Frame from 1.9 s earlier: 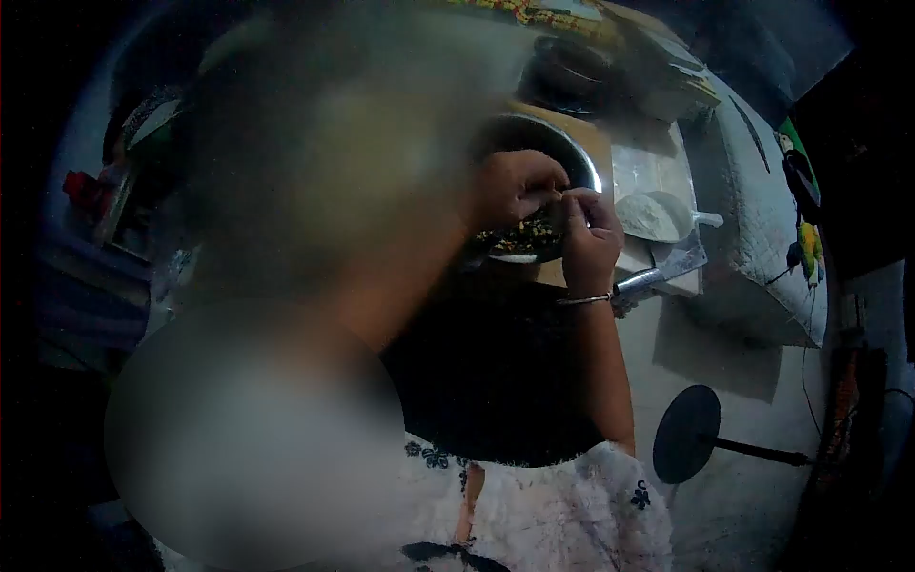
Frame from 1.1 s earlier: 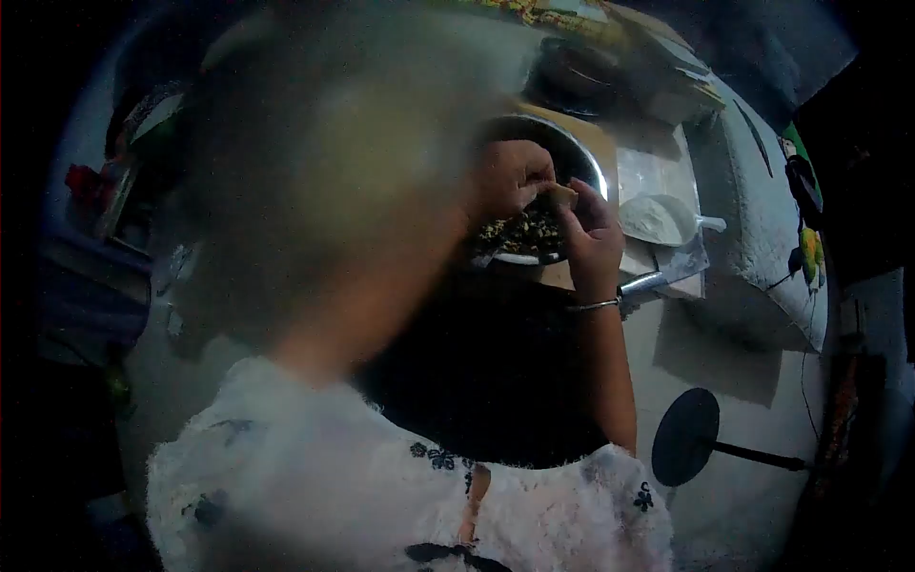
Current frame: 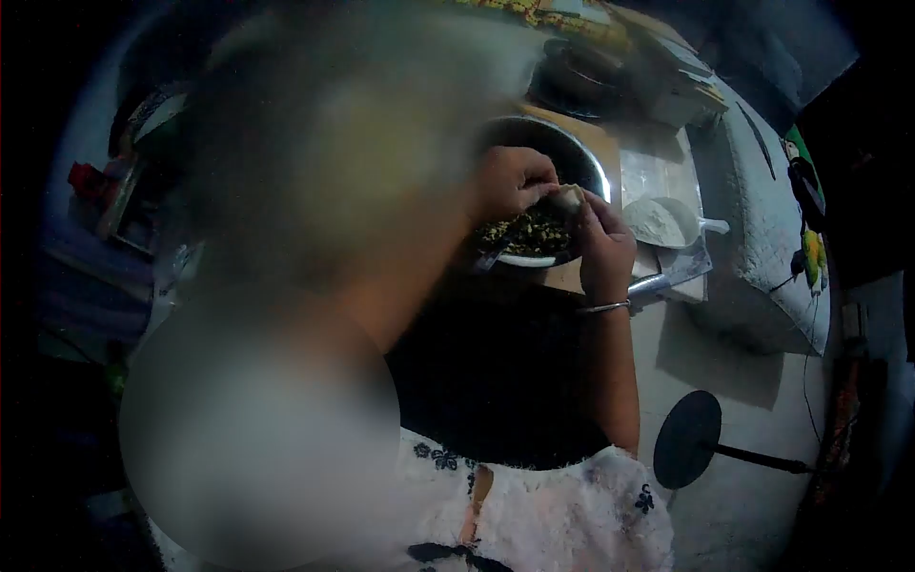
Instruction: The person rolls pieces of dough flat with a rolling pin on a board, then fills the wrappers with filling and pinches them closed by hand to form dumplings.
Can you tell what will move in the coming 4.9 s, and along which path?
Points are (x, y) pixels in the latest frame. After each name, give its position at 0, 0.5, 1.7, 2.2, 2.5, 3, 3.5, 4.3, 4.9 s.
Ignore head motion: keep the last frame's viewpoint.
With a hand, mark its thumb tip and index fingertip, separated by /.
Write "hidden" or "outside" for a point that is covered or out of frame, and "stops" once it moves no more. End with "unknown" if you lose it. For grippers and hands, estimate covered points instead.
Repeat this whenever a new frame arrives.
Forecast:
filled dumpling: (565, 199) (565, 201) (553, 213) (549, 219) (547, 217) (548, 215) (547, 219) (453, 115) hidden
left hand: (553, 190)/(550, 184) (556, 193)/(559, 182) (553, 207)/(555, 199) (543, 213)/(556, 203) (544, 209)/(550, 201) (550, 211)/(553, 202) (540, 215)/(551, 206) (441, 104)/(447, 101) (417, 168)/(421, 163)
right hand: (583, 204)/(577, 196) (582, 205)/(577, 196) (565, 210)/(570, 207) (561, 217)/(569, 213) (562, 214)/(564, 211) (563, 214)/(564, 209) (562, 214)/(562, 213) (593, 213)/(584, 207) (591, 212)/(585, 205)

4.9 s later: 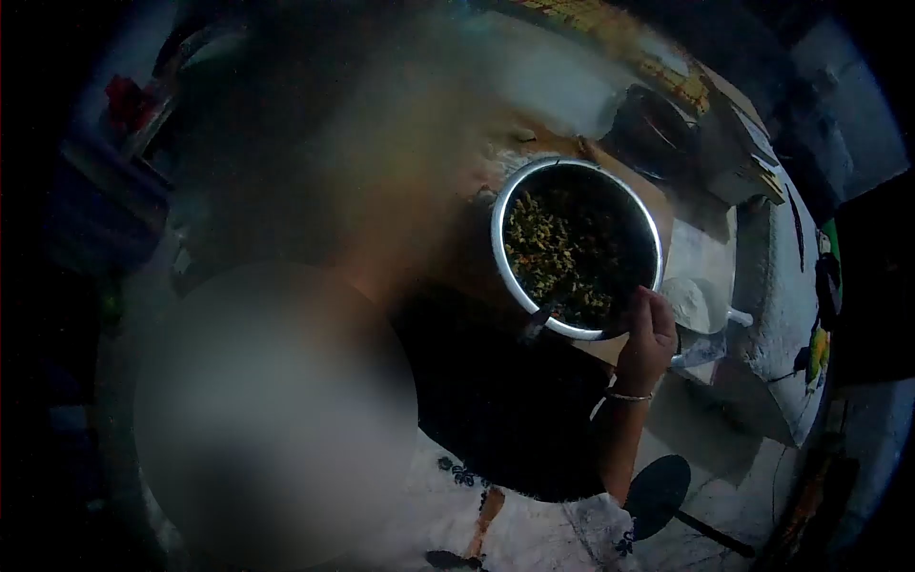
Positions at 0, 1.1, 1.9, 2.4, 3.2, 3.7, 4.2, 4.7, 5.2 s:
round dumpling wrapper: hidden hidden hidden hidden hidden hidden hidden (637, 291) (680, 309)
left hand: (474, 188)/(478, 182) (535, 182)/(545, 174) (522, 178)/(529, 174) (522, 186)/(527, 181) (525, 187)/(530, 183) (510, 188)/(526, 180) (495, 195)/(518, 183) (501, 194)/(512, 185) (504, 182)/(521, 174)
right hand: (644, 297)/(640, 288) (644, 311)/(642, 301) (650, 284)/(652, 285) (652, 280)/(651, 280) (643, 279)/(645, 277) (647, 279)/(650, 268) (636, 292)/(647, 283) (639, 294)/(649, 292) (684, 305)/(688, 298)

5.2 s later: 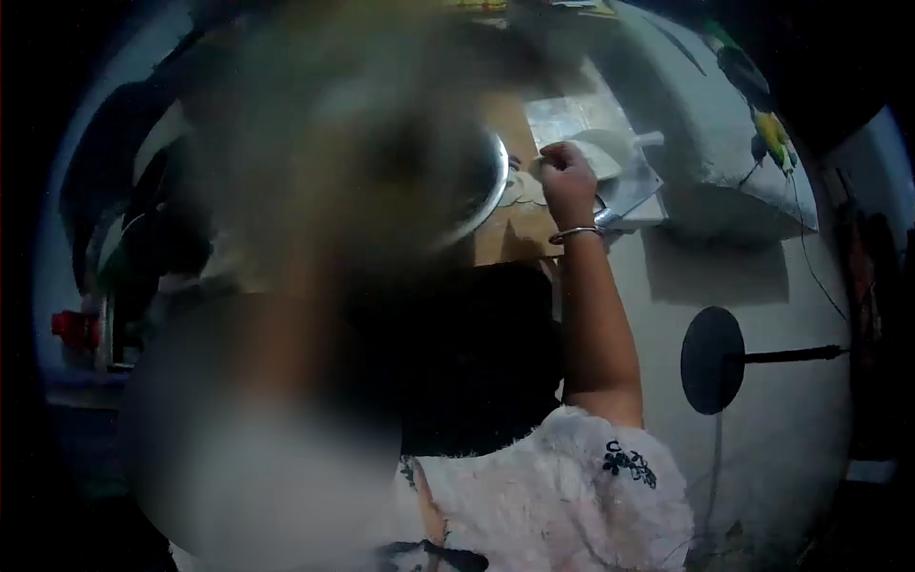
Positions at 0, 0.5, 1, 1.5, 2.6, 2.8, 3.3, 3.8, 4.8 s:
round dumpling wrapper: (543, 167) (408, 168) (376, 181) (370, 176) (350, 182) (356, 179) (354, 179) (339, 179) (375, 173)
metal spoon: hidden hidden (377, 265) (501, 146) (498, 134) (494, 135) (485, 143) (515, 135) (387, 252)
left hand: (332, 185)/(341, 169) (409, 178)/(418, 156) (359, 184)/(360, 179) (348, 184)/(352, 170) (339, 182)/(348, 169) (342, 179)/(347, 167) (341, 177)/(350, 164) (321, 174)/(331, 163) (371, 174)/(380, 163)
right hand: (542, 162)/(543, 153) (407, 174)/(403, 157) (381, 273)/(372, 259) (451, 147)/(457, 150) (430, 157)/(440, 142) (431, 144)/(433, 149) (431, 157)/(439, 150) (456, 138)/(465, 132) (370, 242)/(361, 229)

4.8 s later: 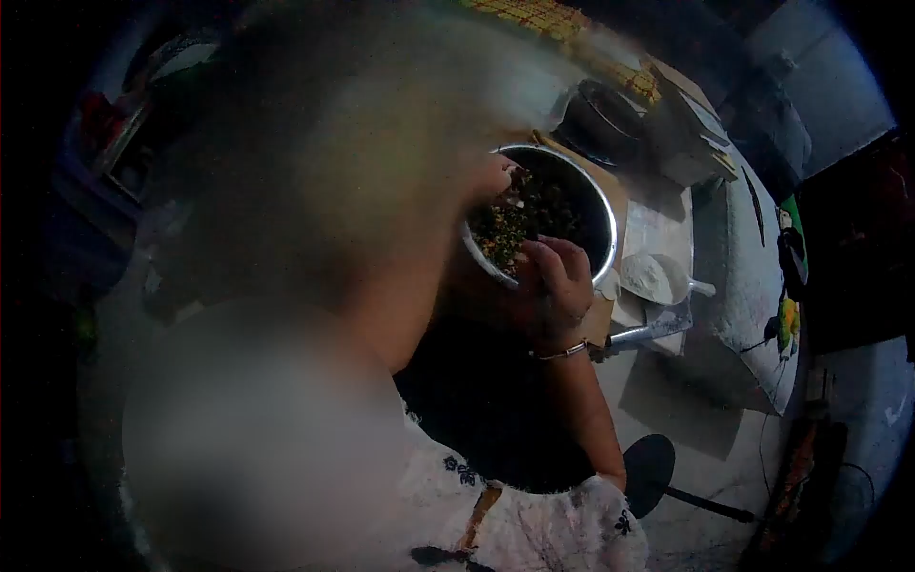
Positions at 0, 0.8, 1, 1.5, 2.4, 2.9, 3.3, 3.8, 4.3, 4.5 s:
round dumpling wrapper: (510, 186) (513, 191) (515, 191) (540, 207) (560, 246) stops
metal spoon: (535, 275) (614, 313) (588, 295) (532, 295) stops
left hand: (510, 186)/(517, 180) (514, 183)/(526, 179) (511, 182)/(527, 177) (543, 195)/(557, 192) (550, 238)/(564, 222) (554, 257)/(564, 234) (558, 251)/(564, 234) (554, 245)/(566, 234) (556, 240)/(558, 232) (556, 237)/(562, 229)
right hand: (523, 257)/(531, 244) (588, 264)/(587, 260) (570, 263)/(570, 257) (584, 237)/(574, 215) (608, 235)/(563, 211) (604, 232)/(556, 213) (602, 233)/(554, 215) (600, 233)/(555, 218) (574, 239)/(558, 220) (570, 235)/(557, 213)

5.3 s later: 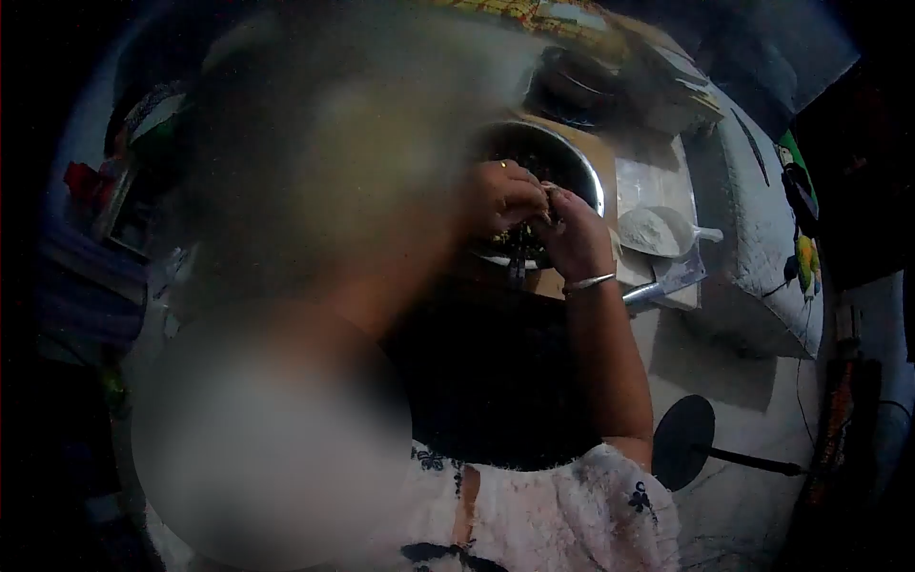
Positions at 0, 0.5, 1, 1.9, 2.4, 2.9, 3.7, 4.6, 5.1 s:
left hand: (537, 218)/(543, 208) (538, 211)/(545, 200) (539, 216)/(546, 207) (542, 216)/(544, 207) (546, 212)/(545, 206) (548, 215)/(554, 207) (548, 211)/(555, 203) (548, 192)/(540, 186) (546, 221)/(558, 190)
right hand: (534, 214)/(538, 188) (556, 197)/(550, 181) (567, 189)/(545, 186) (564, 202)/(549, 184) (562, 206)/(547, 177) (568, 208)/(552, 181) (552, 209)/(544, 186) (553, 208)/(552, 194) (563, 208)/(570, 193)

